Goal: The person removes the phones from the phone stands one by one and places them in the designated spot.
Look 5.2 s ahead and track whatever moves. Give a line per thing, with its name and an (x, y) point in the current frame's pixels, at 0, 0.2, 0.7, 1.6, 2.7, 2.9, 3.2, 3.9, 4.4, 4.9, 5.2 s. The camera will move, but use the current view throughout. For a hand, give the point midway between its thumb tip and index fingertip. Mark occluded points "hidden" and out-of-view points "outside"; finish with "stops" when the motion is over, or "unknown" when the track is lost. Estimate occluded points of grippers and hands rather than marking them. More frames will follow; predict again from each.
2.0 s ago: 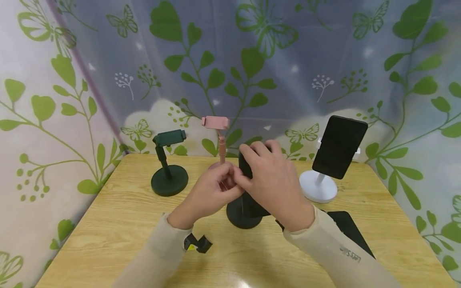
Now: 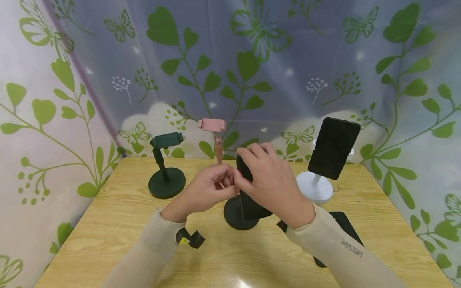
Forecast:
small black smartphone: (251, 186) (251, 185) (252, 186) (254, 191) (253, 193) (253, 193) (253, 193) (254, 194) (253, 195) (255, 196) (269, 206)
black phone stand: (238, 215) (238, 215) (238, 215) (238, 212) (239, 211) (239, 211) (239, 211) (239, 211) (240, 210) (240, 207) (242, 202)
right hand: (238, 161) (238, 160) (238, 161) (238, 163) (238, 166) (238, 166) (238, 166) (238, 167) (238, 170) (241, 173) (255, 179)

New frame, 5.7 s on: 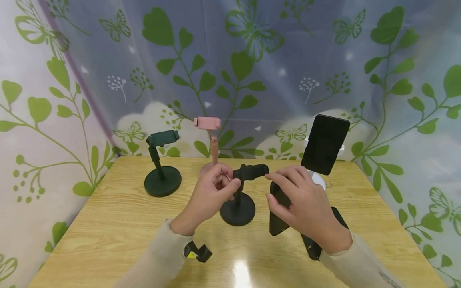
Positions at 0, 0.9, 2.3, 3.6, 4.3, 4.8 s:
small black smartphone: (280, 208) (281, 221) (276, 224) (279, 234) stops
left hand: (236, 179) (237, 179) (234, 182) (236, 184) (233, 184) (241, 189)
right hand: (267, 182) (265, 196) (260, 198) (262, 211) (265, 199) (274, 192)

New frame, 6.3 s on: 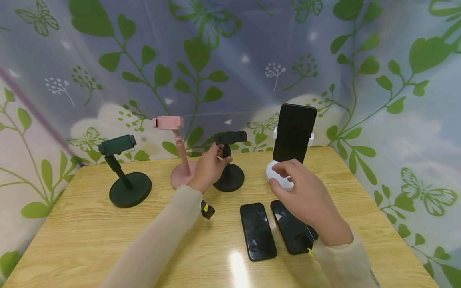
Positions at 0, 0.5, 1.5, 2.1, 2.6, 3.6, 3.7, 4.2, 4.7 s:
large black smartphone: (294, 134) (294, 134) (294, 134) (294, 134) (295, 134) (296, 136) (296, 136) (301, 144) (314, 144)
white phone stand: (279, 170) (279, 170) (279, 170) (279, 170) (284, 171) (276, 172) (276, 172) (279, 180) (289, 184)
left hand: (229, 152) (228, 149) (229, 163) (268, 143) (275, 133) (281, 142) (281, 141) (284, 146) (291, 151)
right hand: (269, 174) (275, 171) (287, 165) (295, 163) (297, 163) (297, 164) (298, 163) (306, 151) (311, 146)

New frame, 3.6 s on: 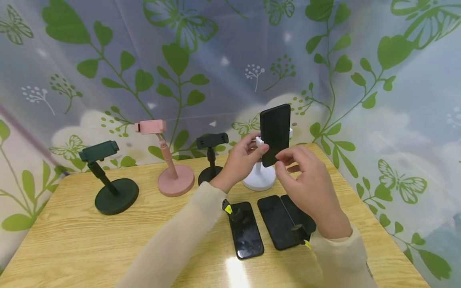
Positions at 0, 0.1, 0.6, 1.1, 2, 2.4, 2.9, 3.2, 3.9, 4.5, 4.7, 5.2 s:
large black smartphone: (275, 134) (275, 135) (279, 142) (288, 141) (212, 173) (173, 180) (167, 181) (172, 180) stops
white phone stand: (259, 170) (259, 171) (261, 178) (270, 182) (190, 219) (156, 212) (154, 216) (159, 208) stops
left hand: (263, 141) (263, 140) (266, 145) (270, 148) (204, 180) (171, 185) (166, 187) (169, 186) stops
right hand: (276, 162) (277, 160) (286, 149) (289, 143) (223, 175) (195, 173) (191, 177) (195, 176) (195, 175) (199, 182) stops

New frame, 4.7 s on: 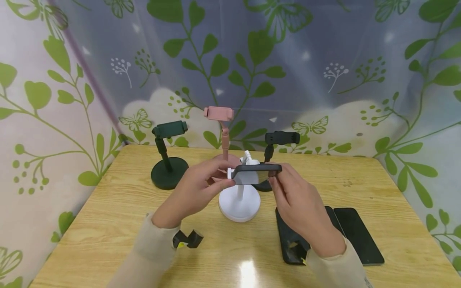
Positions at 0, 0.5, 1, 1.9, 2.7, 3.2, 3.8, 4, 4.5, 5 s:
white phone stand: (240, 194) (240, 195) (242, 200) (247, 214) (248, 214) (245, 221) (246, 218) stops
left hand: (237, 174) (237, 176) (238, 178) (237, 181) (235, 184) (236, 191) (234, 186) stops
right hand: (268, 179) (269, 179) (272, 180) (273, 171) (273, 173) (274, 179) (273, 178) stops

